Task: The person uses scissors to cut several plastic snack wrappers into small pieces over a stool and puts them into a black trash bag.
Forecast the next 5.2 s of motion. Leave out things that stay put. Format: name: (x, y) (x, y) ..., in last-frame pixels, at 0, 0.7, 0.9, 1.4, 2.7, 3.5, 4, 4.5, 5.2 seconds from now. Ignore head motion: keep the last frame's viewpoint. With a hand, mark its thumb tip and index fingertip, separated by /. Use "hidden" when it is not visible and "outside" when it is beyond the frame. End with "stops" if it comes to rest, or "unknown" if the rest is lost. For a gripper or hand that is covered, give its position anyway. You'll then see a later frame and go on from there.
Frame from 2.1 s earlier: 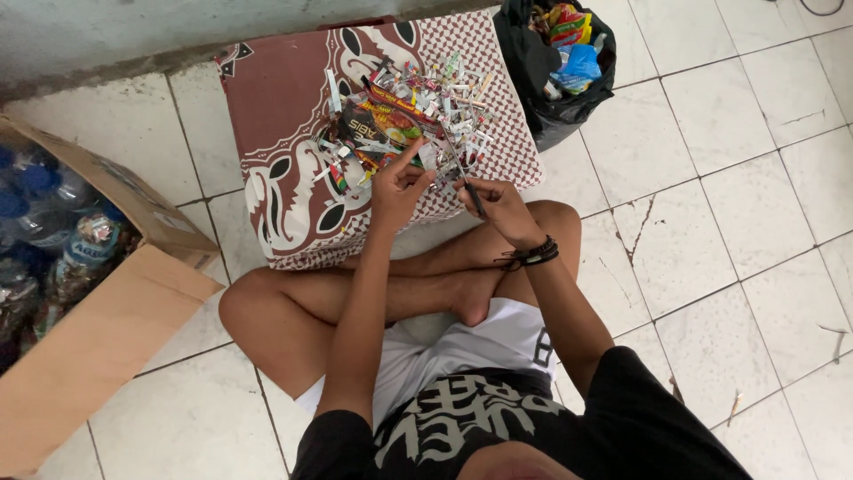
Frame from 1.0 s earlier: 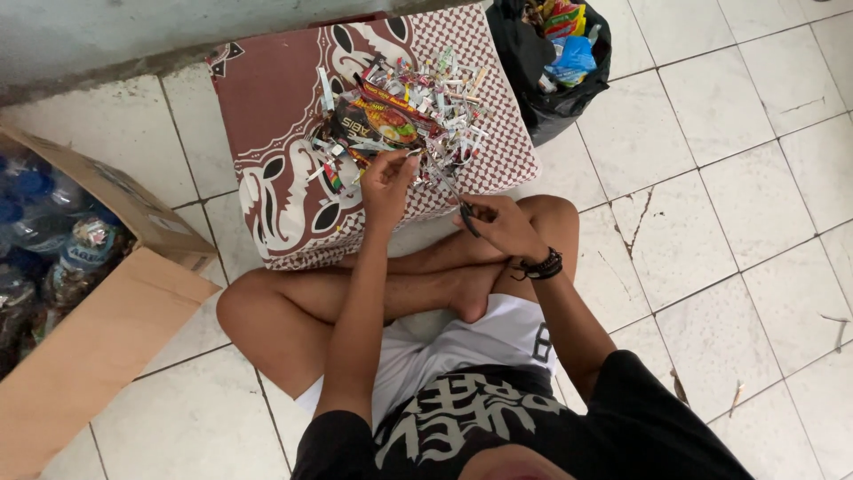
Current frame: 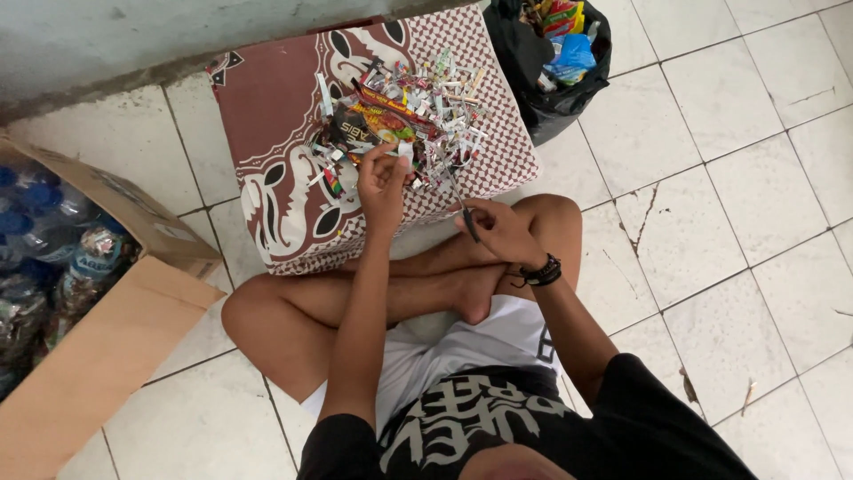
black-handled scissors: (462, 205) (451, 212) (450, 212) (449, 209) (448, 205) stops
right hand: (456, 221)/(453, 203) (445, 229)/(444, 217) (447, 227)/(446, 213) (446, 229)/(444, 214) (445, 222)/(440, 211) (450, 220)/(443, 200) (442, 218)/(438, 203) stops

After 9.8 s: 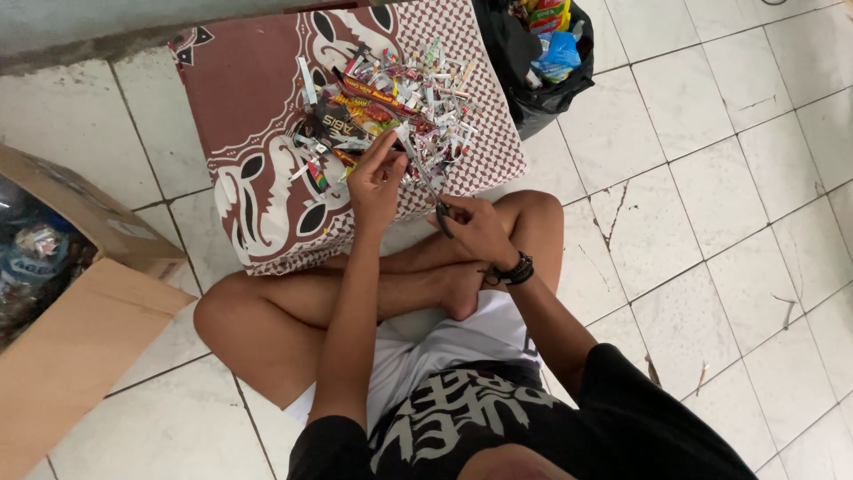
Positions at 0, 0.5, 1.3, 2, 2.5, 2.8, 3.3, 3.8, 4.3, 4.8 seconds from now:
black-handled scissors: (432, 196) (432, 199) (427, 201) (427, 205) (429, 201) (428, 197) (430, 190) (438, 183) (449, 156) (438, 138)
left hand: (402, 159)/(393, 133) (401, 160)/(391, 136) (399, 160)/(388, 135) (401, 162)/(387, 135) (404, 162)/(391, 134) (405, 164)/(393, 135) (407, 164)/(395, 132) (407, 165)/(396, 134) (410, 163)/(410, 157) (404, 163)/(404, 158)
right hand: (434, 219)/(433, 198) (430, 219)/(430, 200) (425, 223)/(423, 209) (424, 223)/(419, 202) (425, 216)/(417, 203) (424, 212)/(416, 198) (428, 206)/(422, 188) (433, 200)/(427, 182) (422, 185)/(433, 163) (410, 167)/(421, 148)

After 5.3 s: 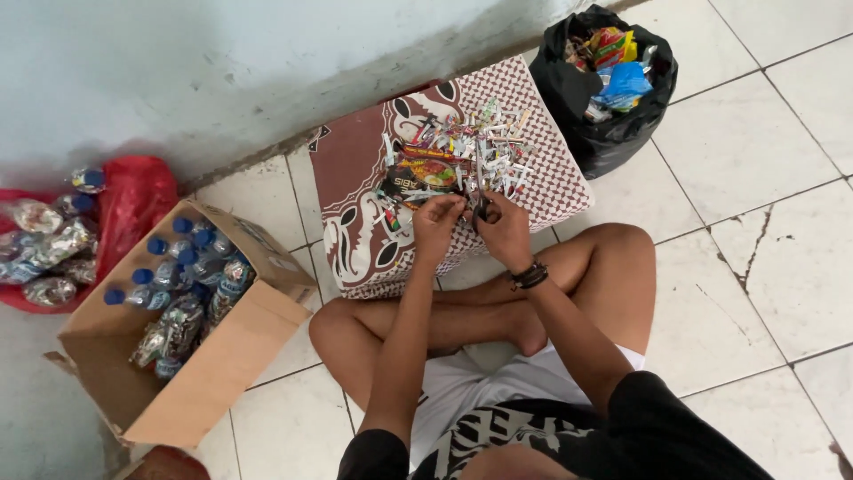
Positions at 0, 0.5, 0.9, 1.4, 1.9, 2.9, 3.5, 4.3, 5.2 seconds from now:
black-handled scissors: (480, 187) (492, 168) (511, 145) (553, 146) (561, 144) (571, 143) (569, 145) (559, 145) (539, 144)
black and red snack wrapper with silver inside: (425, 172) (425, 172) (425, 172) (425, 172) (425, 172) (439, 169) (445, 136) (415, 181) (394, 181)
left hand: (461, 201)/(459, 197) (451, 200)/(447, 193) (454, 199)/(453, 194) (477, 185)/(482, 180) (455, 139)/(467, 145) (421, 146)/(434, 159) (420, 121)/(429, 129) (414, 203)/(419, 209) (390, 203)/(396, 204)
right hand: (467, 212)/(482, 194) (466, 191)/(477, 176) (491, 166)/(507, 152) (522, 161)/(533, 155) (526, 160)/(537, 153) (540, 155)/(545, 153) (538, 156)/(545, 154) (535, 159)/(544, 154) (524, 162)/(536, 151)

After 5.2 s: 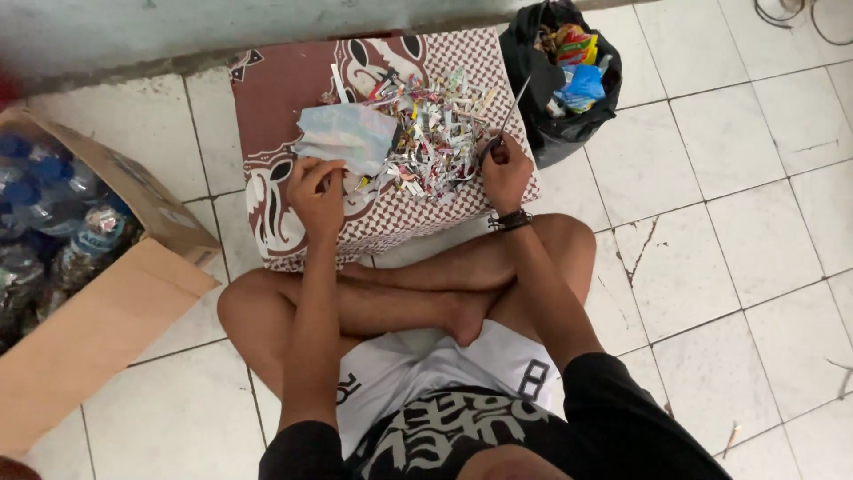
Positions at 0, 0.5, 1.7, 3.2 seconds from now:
black-handled scissors: (505, 127) (512, 124) (583, 147) (583, 147)
right hand: (481, 142)/(493, 133) (481, 139)/(505, 127) (745, 418)/(549, 343) (559, 435)/(526, 437)

